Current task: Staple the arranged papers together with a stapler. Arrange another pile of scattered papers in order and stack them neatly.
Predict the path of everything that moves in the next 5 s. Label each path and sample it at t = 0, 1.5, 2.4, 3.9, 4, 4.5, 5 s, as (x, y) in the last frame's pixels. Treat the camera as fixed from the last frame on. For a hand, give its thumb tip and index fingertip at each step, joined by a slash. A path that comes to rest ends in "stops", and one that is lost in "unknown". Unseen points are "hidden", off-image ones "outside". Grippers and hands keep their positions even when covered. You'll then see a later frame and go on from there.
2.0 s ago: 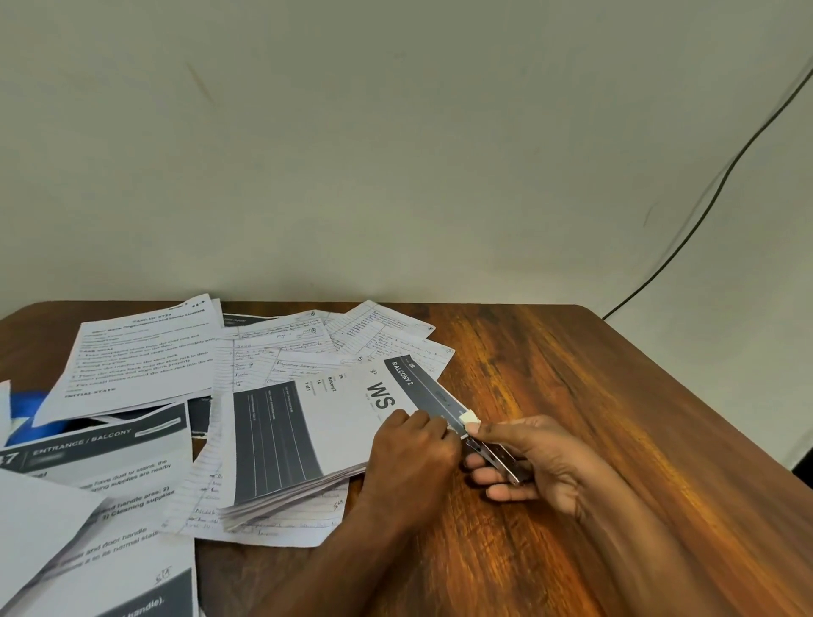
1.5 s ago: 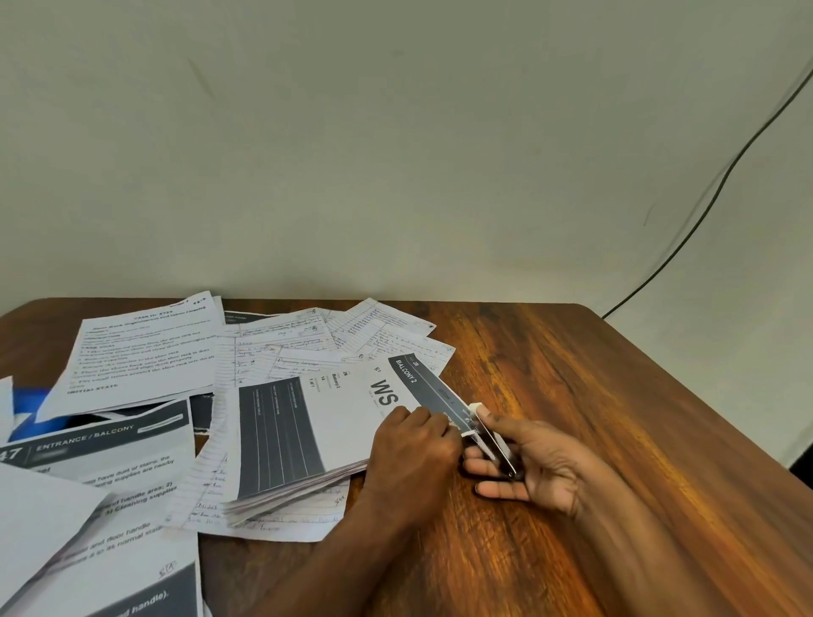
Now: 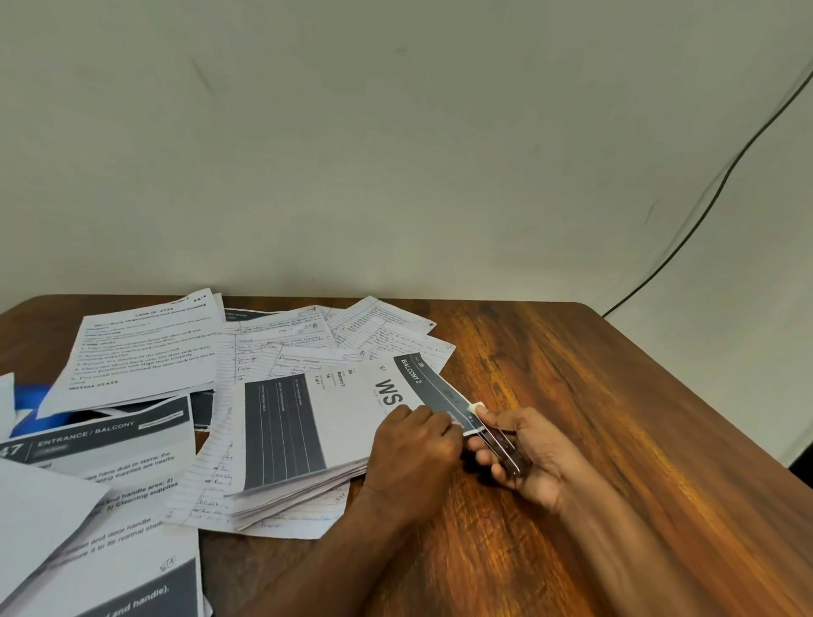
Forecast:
WS 14 paper stack: (346, 424) (335, 445) (410, 438) (675, 507) (674, 507) (656, 508) (662, 490)
left hand: (449, 449)/(449, 452) (455, 463)/(453, 454) (390, 374)/(344, 334) (606, 494)/(590, 473) (604, 493)/(582, 451) (601, 478)/(573, 450) (461, 407)/(430, 366)
right hand: (468, 413)/(466, 437) (463, 436)/(455, 440) (498, 376)/(489, 365) (691, 459)/(716, 464) (682, 462)/(709, 463) (666, 460)/(688, 440) (485, 423)/(516, 381)

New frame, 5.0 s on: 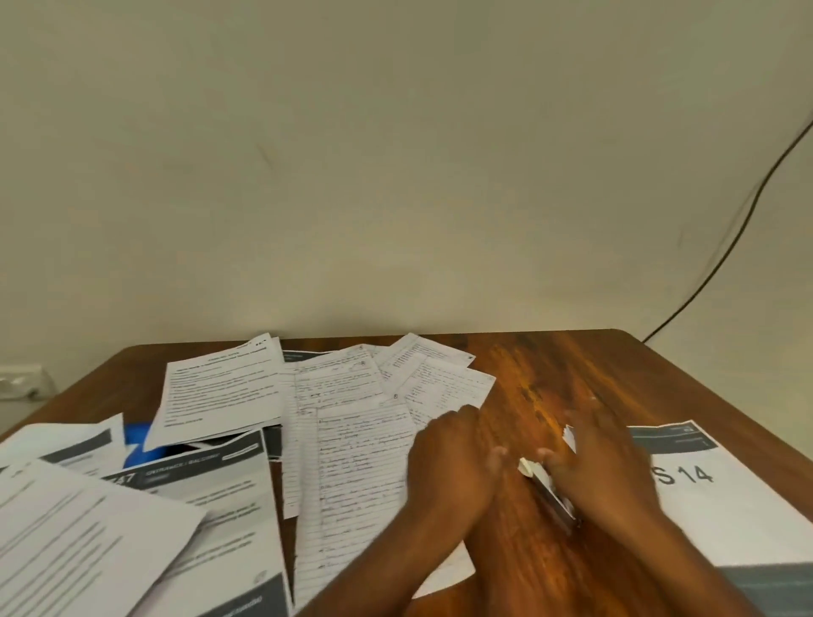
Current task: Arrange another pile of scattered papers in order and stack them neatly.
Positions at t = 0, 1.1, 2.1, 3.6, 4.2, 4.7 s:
task instruction sheet: (79, 541) outside outside (75, 543) (102, 547) (38, 566)
2747 Entrance/Balcony sheet: (222, 534) (163, 545) (281, 477) (318, 584) stops
handwritten lined sheet: (362, 496) (362, 496) (416, 476) (308, 474) stops
left hand: (509, 435)/(477, 398) (74, 542)/outside (221, 585)/(205, 486) (237, 449)/(239, 446) (241, 448)/(246, 441) (224, 467)/(233, 456)
right hand: (533, 451)/(560, 410) outside/(152, 520) (211, 546)/(230, 479) (273, 491)/(279, 457) (295, 486)/(290, 455) (261, 495)/(254, 467)

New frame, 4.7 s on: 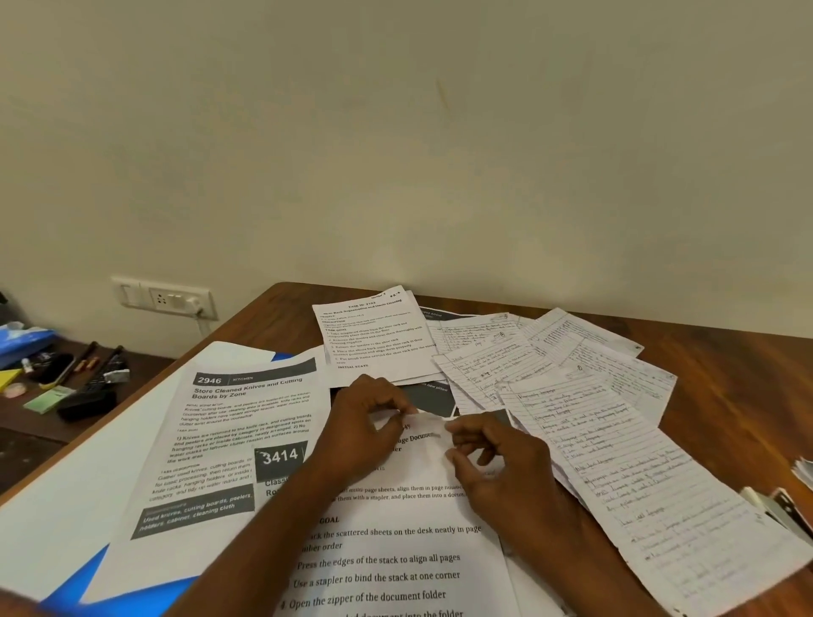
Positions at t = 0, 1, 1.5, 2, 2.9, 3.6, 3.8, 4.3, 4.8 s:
task instruction sheet: (404, 524) (373, 522) (354, 514) (344, 534) (346, 544) (364, 533) (360, 532) (318, 510) (283, 516)
2747 Entrance/Balcony sheet: (531, 585) (511, 508) (535, 524) (517, 499) stops
3414 Living Room sheet: (277, 473) (277, 473) (277, 473) (394, 448) (389, 445) (438, 465) (429, 464) (508, 505) (508, 505)
2946 Kitchen sheet: (210, 464) (210, 464) (210, 464) (210, 464) (210, 464) (210, 464) (210, 464) (210, 464) (239, 385)
left hand: (400, 418)/(414, 410) (390, 421)/(392, 423) (346, 400)/(356, 408) (349, 443)/(340, 429) (364, 458)/(354, 440) (369, 456)/(359, 438) (368, 448)/(357, 437) (294, 412)/(291, 415) (277, 423)/(277, 427)
right hand: (445, 457)/(446, 428) (512, 424)/(510, 427) (551, 430)/(558, 403) (389, 445)/(414, 415) (404, 437)/(417, 436) (466, 416)/(468, 422) (458, 412)/(466, 404) (345, 434)/(352, 423) (304, 416)/(321, 418)

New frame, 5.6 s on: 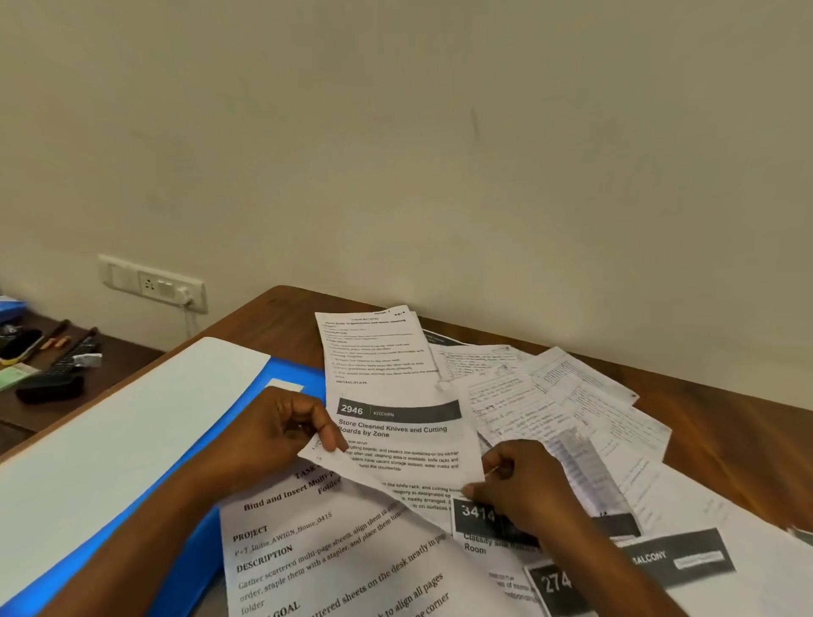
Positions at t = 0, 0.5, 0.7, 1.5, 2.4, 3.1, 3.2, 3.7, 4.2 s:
task instruction sheet: (349, 547) (367, 546) (364, 543) (378, 521) (461, 578) (482, 584) (477, 585) (504, 566) (491, 552)
2946 Kitchen sheet: (406, 458) (420, 448) (425, 442) (457, 396) (614, 496) (603, 528) (605, 530) (652, 528) outside
left hand: (327, 442)/(331, 452) (350, 444)/(360, 452) (355, 443)/(361, 448) (365, 430)/(377, 430) (440, 444)/(435, 436) (484, 479)/(494, 480) (480, 477)/(492, 480) (500, 440)/(515, 422) (503, 438)/(524, 409)
right hand: (460, 492)/(480, 479) (465, 421)/(466, 431) (472, 426)/(474, 430) (504, 373)/(506, 368) (653, 397)/(653, 391) (589, 466)/(568, 469) (589, 467)/(568, 469) (587, 468)/(571, 482) (553, 494)/(551, 477)

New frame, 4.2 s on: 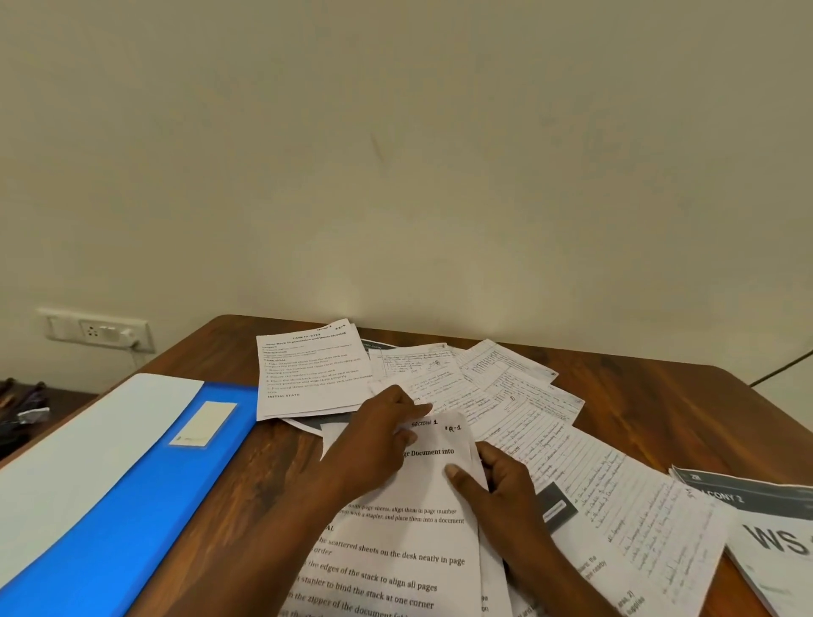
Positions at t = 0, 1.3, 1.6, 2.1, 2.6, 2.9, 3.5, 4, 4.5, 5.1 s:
task instruction sheet: (400, 528) (384, 568) (350, 561) (332, 569) (333, 554) (334, 543) (335, 549) (330, 558) stops
2747 Entrance/Balcony sheet: (591, 560) (591, 560) (591, 560) (563, 598) (485, 550) (480, 532) (487, 531) (554, 536) (571, 534) (627, 480)
3414 Living Room sheet: (442, 528) (442, 528) (442, 528) (442, 528) (442, 528) (442, 528) (442, 528) (442, 528) (442, 528) (480, 586)
left hand: (411, 426)/(429, 398) (397, 440)/(411, 434) (362, 437)/(374, 437) (348, 447)/(353, 456) (343, 441)/(350, 450) (345, 443)/(353, 451) (344, 445)/(351, 455) (343, 446)/(351, 453) (343, 445)/(350, 456) (338, 447)/(343, 458)
right hand: (451, 468)/(448, 453) (437, 473)/(424, 449) (469, 465)/(472, 434) (521, 522)/(533, 507) (452, 445)/(471, 461) (473, 438)/(461, 446) (498, 431)/(487, 441) (586, 448)/(580, 415) (579, 432)/(574, 396) (451, 529)/(471, 507)

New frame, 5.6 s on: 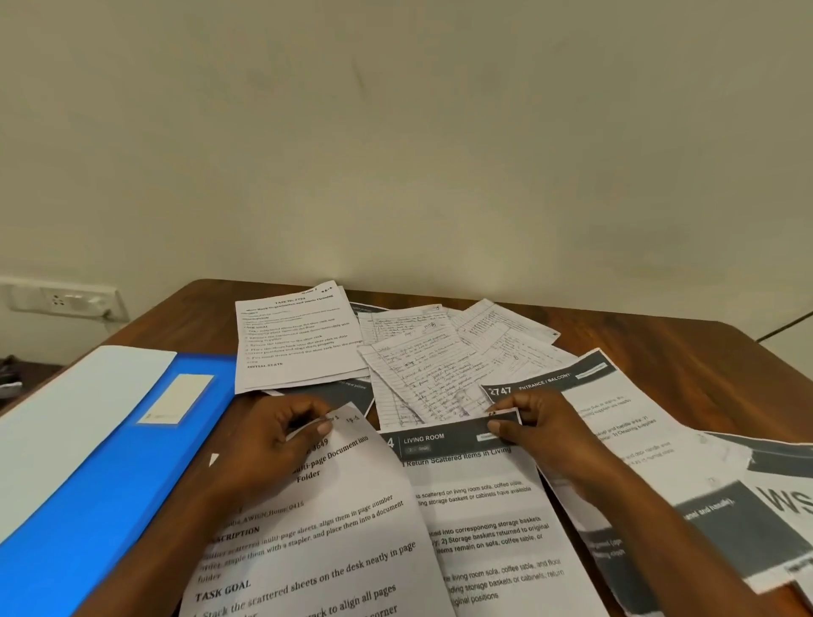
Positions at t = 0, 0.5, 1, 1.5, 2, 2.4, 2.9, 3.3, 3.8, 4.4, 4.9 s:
task instruction sheet: (318, 532) (316, 527) (319, 521) (321, 522) (322, 523) (326, 511) (336, 517) (363, 503) (401, 483) (445, 479) (451, 456)
3414 Living Room sheet: (483, 528) (484, 514) (494, 511) (497, 507) (513, 496) (516, 466) (506, 487) (534, 494) (620, 485) (582, 377) (592, 348)
left hand: (330, 420)/(337, 430) (330, 426)/(333, 434) (327, 430)/(339, 432) (331, 426)/(345, 431) (328, 427)/(340, 431) (331, 425)/(344, 429) (337, 418)/(346, 424) (359, 388)/(368, 387) (403, 371)/(415, 362) (425, 358)/(437, 360) (436, 358)/(444, 331)
right hand: (491, 428)/(486, 420) (519, 411)/(491, 407) (514, 412)/(485, 404) (511, 409)/(490, 402) (506, 443)/(494, 429) (521, 379)/(510, 389) (496, 384)/(476, 399) (485, 389)/(466, 381) (488, 382)/(470, 382) (470, 400)/(482, 379) (473, 404)/(479, 385)

